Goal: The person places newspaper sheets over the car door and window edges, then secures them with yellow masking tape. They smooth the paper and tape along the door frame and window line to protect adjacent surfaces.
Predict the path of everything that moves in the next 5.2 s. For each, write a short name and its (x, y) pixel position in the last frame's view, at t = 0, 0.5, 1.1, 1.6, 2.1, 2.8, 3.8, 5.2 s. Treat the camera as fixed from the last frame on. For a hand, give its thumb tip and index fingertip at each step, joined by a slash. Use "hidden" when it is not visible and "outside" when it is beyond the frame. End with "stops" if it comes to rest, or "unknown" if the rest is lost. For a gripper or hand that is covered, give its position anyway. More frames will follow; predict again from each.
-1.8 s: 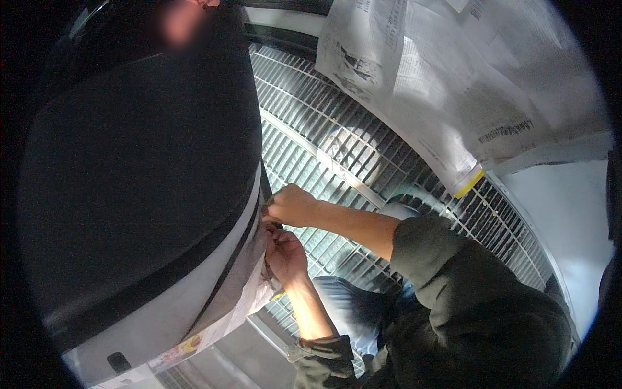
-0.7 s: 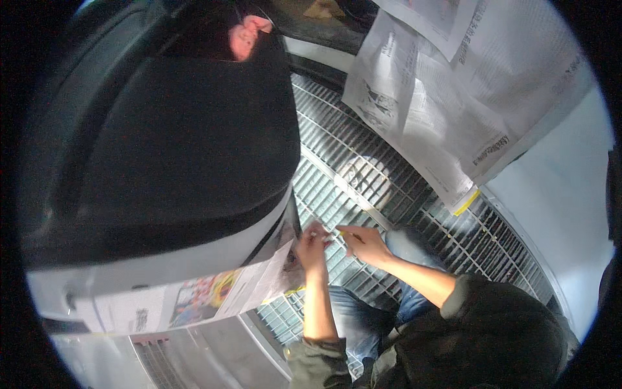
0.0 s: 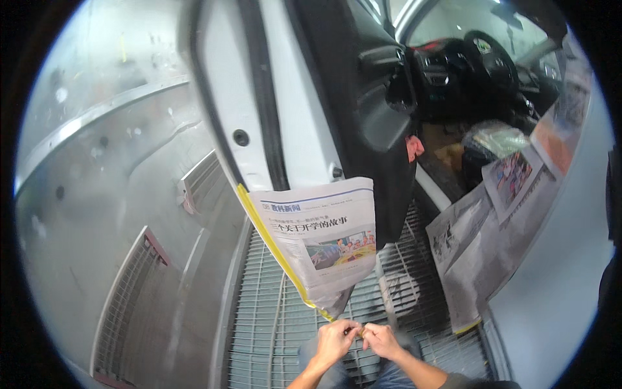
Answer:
yellow masking tape roll: (363, 333) (384, 330) (383, 332) (394, 344) (394, 350) (378, 356) (371, 361) (377, 365)
newspaper sheet with blue header: (319, 241) (319, 241) (332, 237) (331, 232) (339, 221) (342, 226) (343, 228) (336, 222)
short piece of yellow tape: (356, 330) (318, 202) (310, 186) stops
left hand: (360, 329)/(358, 326) (319, 204)/(310, 199) (306, 178)/(297, 179) (305, 285)/(295, 286) (317, 287)/(307, 284) (320, 293)/(310, 291) (309, 300)/(308, 294) (316, 310)/(315, 307)
right hand: (364, 330)/(359, 333) (390, 311)/(382, 314) (388, 315)/(379, 318) (397, 327)/(389, 331) (395, 334)/(389, 338) (377, 341)/(370, 344) (369, 348)/(362, 351) (373, 352)/(367, 355)

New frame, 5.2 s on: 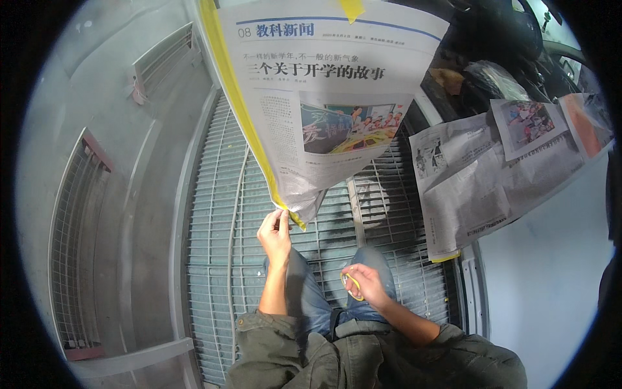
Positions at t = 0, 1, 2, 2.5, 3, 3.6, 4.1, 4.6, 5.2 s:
yellow masking tape roll: (353, 286) (349, 286) (352, 288) (355, 289) (352, 290) (352, 287) (358, 192) (370, 157) (360, 159)
newspaper sheet with blue header: (321, 102) (327, 103) (349, 93) (356, 93) (364, 91) (346, 94) (322, 106) (276, 104) (276, 108)
left hand: (285, 213)/(284, 209) (286, 206)/(285, 212) (298, 220)/(295, 217) (303, 226)/(299, 224) (308, 229)/(300, 225) (301, 185)/(283, 175) (295, 195)/(274, 182) (282, 188)/(272, 179) (271, 196)/(254, 195)
right hand: (349, 270)/(341, 272) (346, 271)/(339, 273) (351, 272)/(343, 275) (353, 273)/(346, 276) (350, 273)/(343, 277) (350, 271)/(343, 273) (347, 196)/(358, 177) (349, 169)/(367, 139) (344, 156)/(366, 143)

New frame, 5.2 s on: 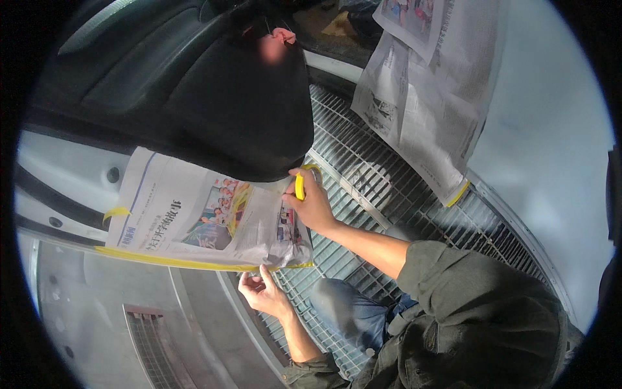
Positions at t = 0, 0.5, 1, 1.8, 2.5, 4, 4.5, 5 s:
yellow masking tape roll: (299, 187) (333, 191) (304, 215) (303, 203) (298, 192) (370, 224) (368, 235) (368, 241)
newspaper sheet with blue header: (204, 216) (201, 215) (202, 226) (200, 218) (200, 222) (214, 206) (182, 239) (182, 239)
small strip of yellow tape: hidden hidden hidden (288, 210) (275, 204) (276, 203) (276, 203) hidden
left hand: (261, 267)/(250, 274) (269, 235)/(265, 226) (273, 216)/(271, 210) (277, 217)/(276, 216) (277, 209)/(287, 204) (291, 241)/(300, 246) (249, 248)/(239, 242) (211, 194)/(147, 192)
right hand: (286, 196)/(293, 171) (323, 195)/(321, 181) (304, 221)/(294, 197) (298, 206)/(298, 198) (279, 198)/(293, 198) (368, 204)/(359, 208) (364, 218)/(356, 222) (362, 225)/(355, 230)

